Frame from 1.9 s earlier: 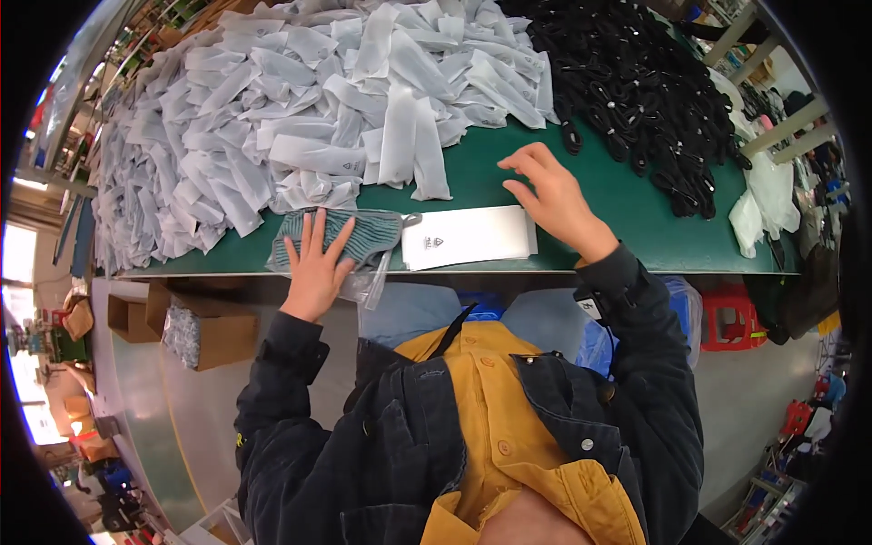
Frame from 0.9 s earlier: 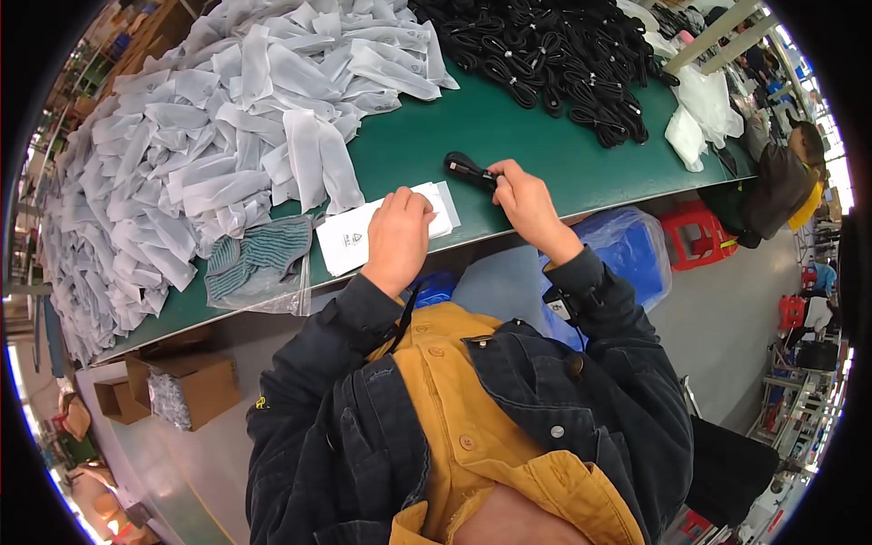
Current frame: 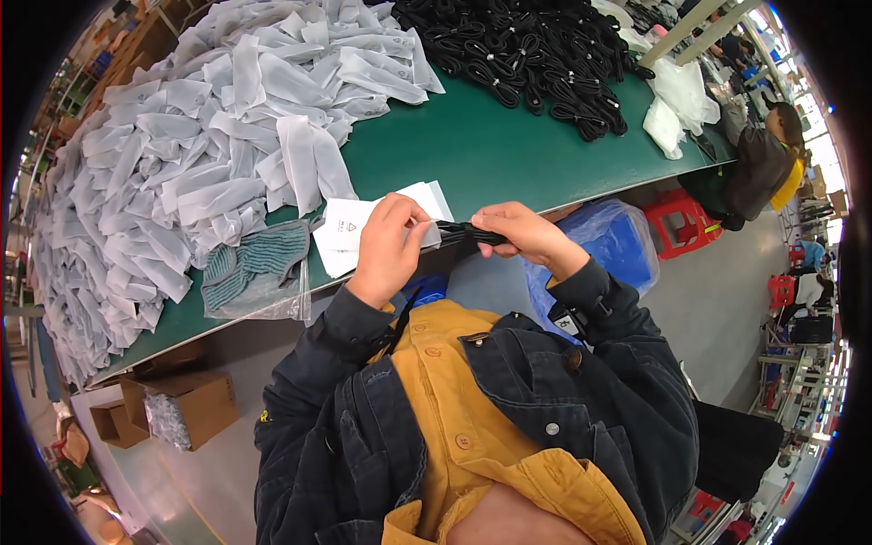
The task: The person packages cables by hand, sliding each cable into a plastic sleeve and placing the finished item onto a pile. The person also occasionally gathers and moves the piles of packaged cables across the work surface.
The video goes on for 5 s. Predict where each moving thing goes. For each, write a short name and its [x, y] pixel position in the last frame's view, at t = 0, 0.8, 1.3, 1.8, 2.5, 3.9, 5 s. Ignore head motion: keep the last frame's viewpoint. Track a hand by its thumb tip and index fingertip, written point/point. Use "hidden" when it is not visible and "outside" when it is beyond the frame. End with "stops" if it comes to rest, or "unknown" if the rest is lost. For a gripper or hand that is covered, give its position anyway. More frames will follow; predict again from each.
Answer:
translucent plastic sleeve: [379, 228] [318, 137] [275, 146] stops
coiled black cable: hidden hidden [471, 115] [469, 183] [464, 229] hidden hidden
translucent plastic sleeve: hidden [384, 221] [384, 221] [375, 229] [380, 229] [351, 125] [351, 125]
coiled black cable: hidden hidden hidden [488, 133] [488, 133] [474, 164] [457, 207]
translucent plastic sleeve: hidden hidden hidden hidden hidden [370, 233] [385, 216]
left hand: [422, 221]/[418, 218] [271, 126]/[278, 118] [417, 216]/[413, 206] [417, 218]/[414, 217] [426, 221]/[423, 216] [421, 216]/[419, 208] [416, 204]/[413, 199]
right hand: [474, 227]/[468, 231] [451, 131]/[452, 113] [476, 125]/[471, 100] [469, 206]/[463, 183] [468, 231]/[451, 220] [484, 177]/[478, 153] [466, 195]/[472, 196]

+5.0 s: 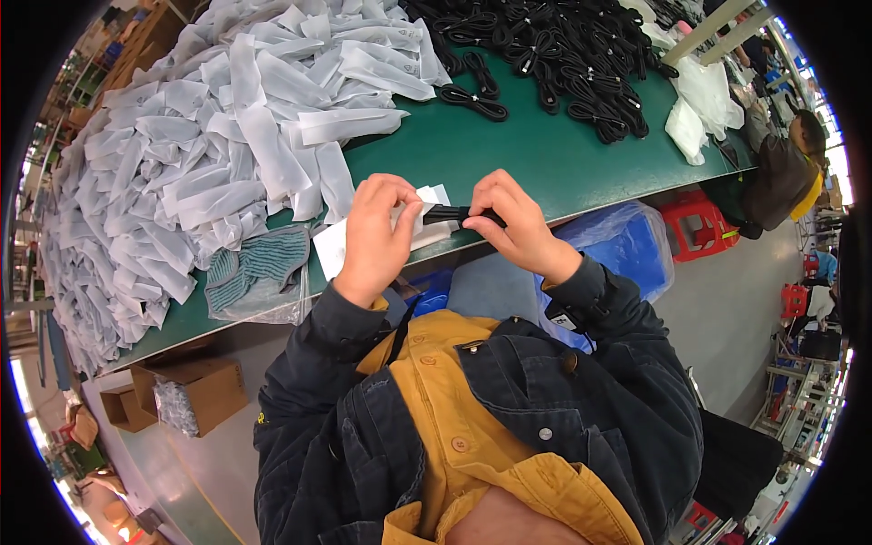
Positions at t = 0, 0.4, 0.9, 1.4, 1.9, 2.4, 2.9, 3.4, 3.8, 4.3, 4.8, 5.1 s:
coiled black cable: [461, 214] [463, 211] [447, 193] [422, 169] hidden hidden hidden hidden hidden hidden hidden hidden
translucent plastic sleeve: [386, 221] [374, 189] [415, 208] [412, 194] [304, 100] [304, 100] [304, 100] [304, 100] hidden hidden hidden hidden
coiled black cable: [471, 102] [471, 102] [471, 102] [471, 102] [475, 105] [469, 174] [467, 215] [458, 222] hidden hidden hidden hidden
translucent plastic sleeve: hidden hidden hidden hidden [377, 232] [377, 232] [376, 236] [382, 237] [410, 150] [369, 131] stops
coiled black cable: hidden hidden hidden hidden hidden hidden hidden hidden hidden hidden [484, 79] [493, 134]
left hand: [418, 209]/[415, 205] [421, 218]/[420, 213] [415, 189]/[412, 185] [397, 141]/[410, 144] [408, 205]/[403, 191] [422, 221]/[416, 219] [417, 217]/[412, 215] [425, 211]/[422, 207] [404, 124]/[405, 128] [361, 132]/[350, 108] [429, 228]/[423, 220] [424, 220]/[417, 218]
right hand: [471, 201]/[478, 201] [478, 184]/[471, 207] [451, 202]/[457, 175] [436, 188]/[429, 150] [487, 120]/[480, 98] [484, 185]/[477, 169] [493, 224]/[479, 203] [472, 224]/[456, 206] [450, 159]/[437, 141] [451, 49]/[448, 23] [486, 84]/[489, 59] [483, 142]/[491, 116]

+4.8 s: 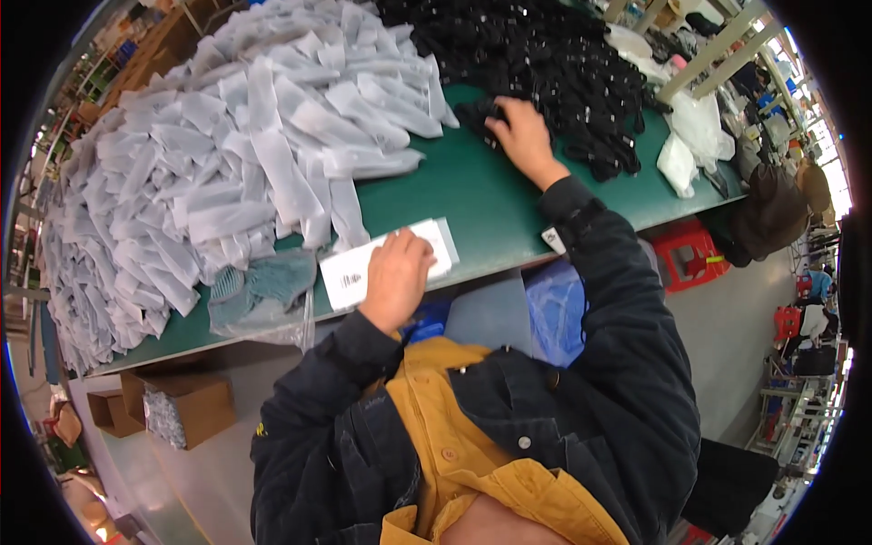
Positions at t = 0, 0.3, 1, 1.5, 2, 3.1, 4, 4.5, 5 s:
coiled black cable: [488, 120] [494, 175] [471, 268] [457, 224] [435, 224] hidden hidden hidden hidden
translucent plastic sleeve: [381, 264] [381, 264] [388, 268] [431, 250] [429, 260] [291, 147] stops
coiled black cable: hidden hidden [537, 169] [537, 169] [537, 169] [531, 170] [472, 254] [474, 253] [466, 242]
translucent plastic sleeve: hidden hidden hidden hidden hidden [384, 266] [378, 270] [386, 270] [421, 265]
left hand: [431, 262]/[426, 254] [426, 254]/[420, 252] [433, 257]/[432, 252] [429, 218]/[429, 219] [410, 202]/[430, 201] [422, 264]/[417, 248] [422, 259]/[417, 257] [428, 256]/[425, 253] [427, 226]/[422, 229]
right hand: [490, 124]/[494, 100] [486, 183]/[494, 158] [466, 268]/[456, 250] [474, 242]/[482, 208] [453, 247]/[454, 233] [525, 188]/[533, 170] [490, 259]/[483, 244] [472, 259]/[465, 242] [468, 246]/[489, 219]

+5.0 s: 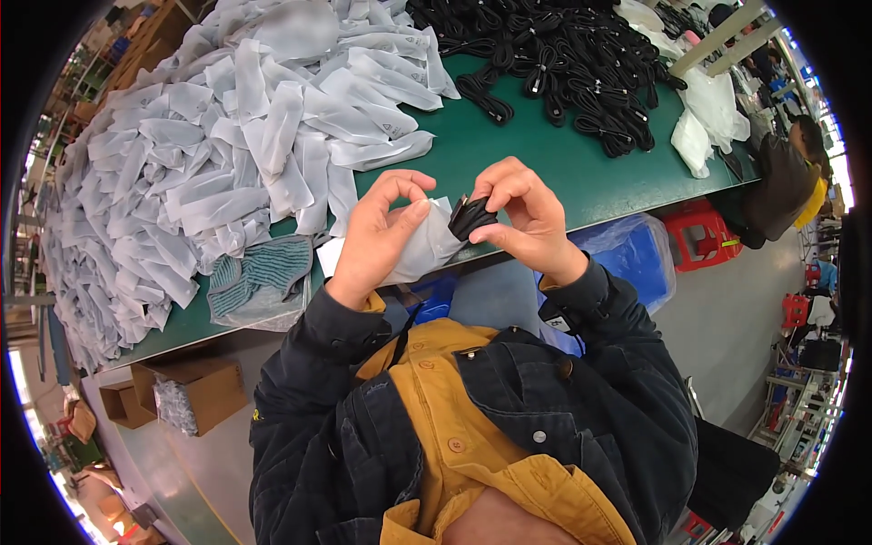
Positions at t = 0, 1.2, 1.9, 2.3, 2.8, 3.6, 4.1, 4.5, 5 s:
coiled black cable: [466, 222] [416, 213] hidden hidden hidden hidden hidden hidden hidden
translucent plastic sleeve: [420, 245] [420, 232] [321, 98] hidden hidden hidden hidden hidden hidden
coiled black cable: [485, 99] [485, 99] [490, 107] [489, 155] [473, 223] [457, 242] [433, 187] [414, 168] hidden
translucent plastic sleeve: hidden hidden [382, 247] [382, 247] [379, 249] [384, 251] [406, 225] [411, 218] [428, 208]
left hand: [424, 204]/[421, 207] [393, 175]/[427, 173] [420, 228]/[416, 213] [429, 232]/[421, 227] [423, 234]/[419, 233] [425, 239]/[421, 233] [408, 186]/[406, 186] [387, 144]/[405, 145] [395, 169]/[420, 155]
right hand: [470, 225]/[491, 196] [442, 202]/[441, 197] [492, 129]/[492, 109] [508, 170]/[509, 149] [500, 234]/[489, 215] [481, 241]/[471, 224] [463, 214]/[457, 170] [425, 193]/[409, 160] [447, 183]/[434, 174]

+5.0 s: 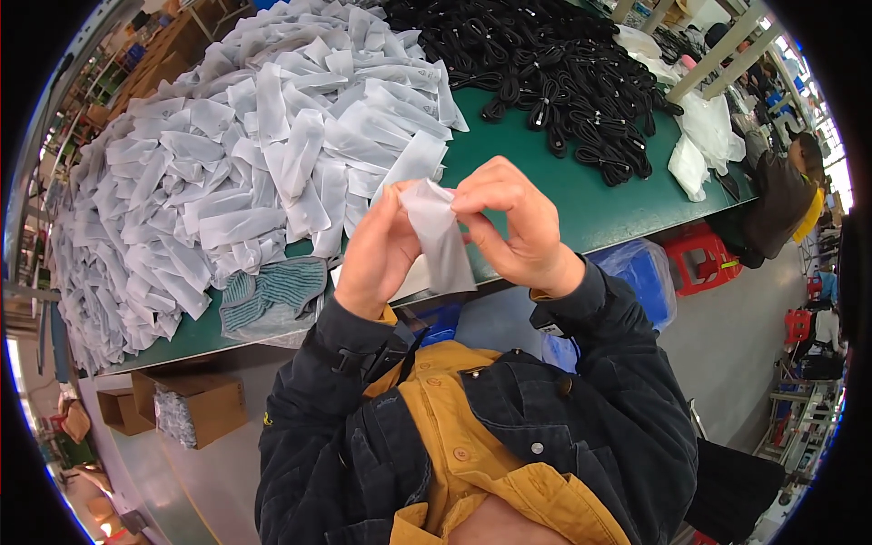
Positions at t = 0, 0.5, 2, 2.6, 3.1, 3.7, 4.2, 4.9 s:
translucent plastic sleeve: [439, 234] [396, 172] hidden hidden hidden hidden hidden hidden
bunch of coiled black cables: hidden hidden [539, 158] [549, 199] stops
coiled black cable: hidden hidden hidden [499, 217] [490, 224] [478, 248] [478, 248] [475, 269]
left hand: [409, 197]/[431, 185] [404, 190]/[375, 160] [265, 310]/[253, 282] [288, 295]/[282, 283] [437, 253]/[432, 248] [429, 255]/[425, 254] [431, 262]/[427, 257] [429, 266]/[427, 263]
right hand: [456, 212]/[446, 203] [421, 152]/[424, 148] [528, 157]/[540, 132] [510, 222]/[518, 213] [493, 235]/[494, 231] [492, 259]/[492, 239] [489, 261]/[490, 242] [489, 255]/[482, 267]

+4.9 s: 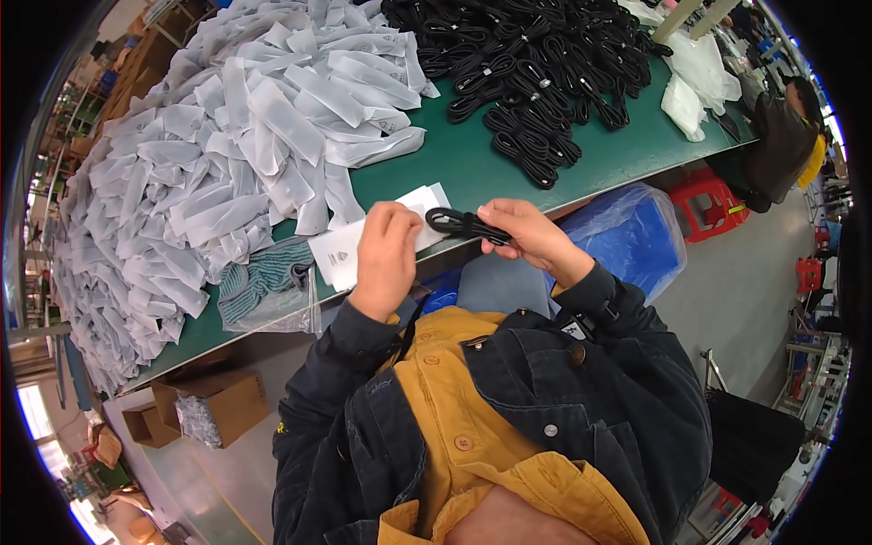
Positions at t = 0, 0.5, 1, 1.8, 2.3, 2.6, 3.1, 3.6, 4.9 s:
coiled black cable: [467, 226] [451, 233] [454, 223] hidden hidden hidden hidden hidden hidden
translucent plastic sleeve: [372, 241] [375, 245] [379, 241] [409, 202] [262, 78] stops
coiled black cable: hidden [445, 158] [445, 158] [441, 158] [440, 157] [458, 174] [469, 209] [463, 224] hidden
translucent plastic sleeve: hidden hidden hidden hidden [380, 237] [380, 237] [379, 241] [383, 241] [289, 101]
coiled black cable: hidden hidden hidden hidden hidden hidden [523, 161] [523, 161] [470, 181]
left hand: [416, 228]/[414, 225] [406, 227]/[402, 225] [405, 225]/[403, 221] [382, 157]/[392, 153] [403, 213]/[401, 201] [425, 223]/[419, 218] [420, 220]/[416, 218] [430, 220]/[427, 218] [423, 217]/[417, 216]
right hand: [479, 211]/[475, 224] [467, 234]/[467, 219] [468, 213]/[462, 219] [434, 205]/[424, 182] [457, 165]/[449, 148] [473, 182]/[466, 170] [487, 215]/[478, 197] [470, 227]/[454, 210] [493, 191]/[488, 175]

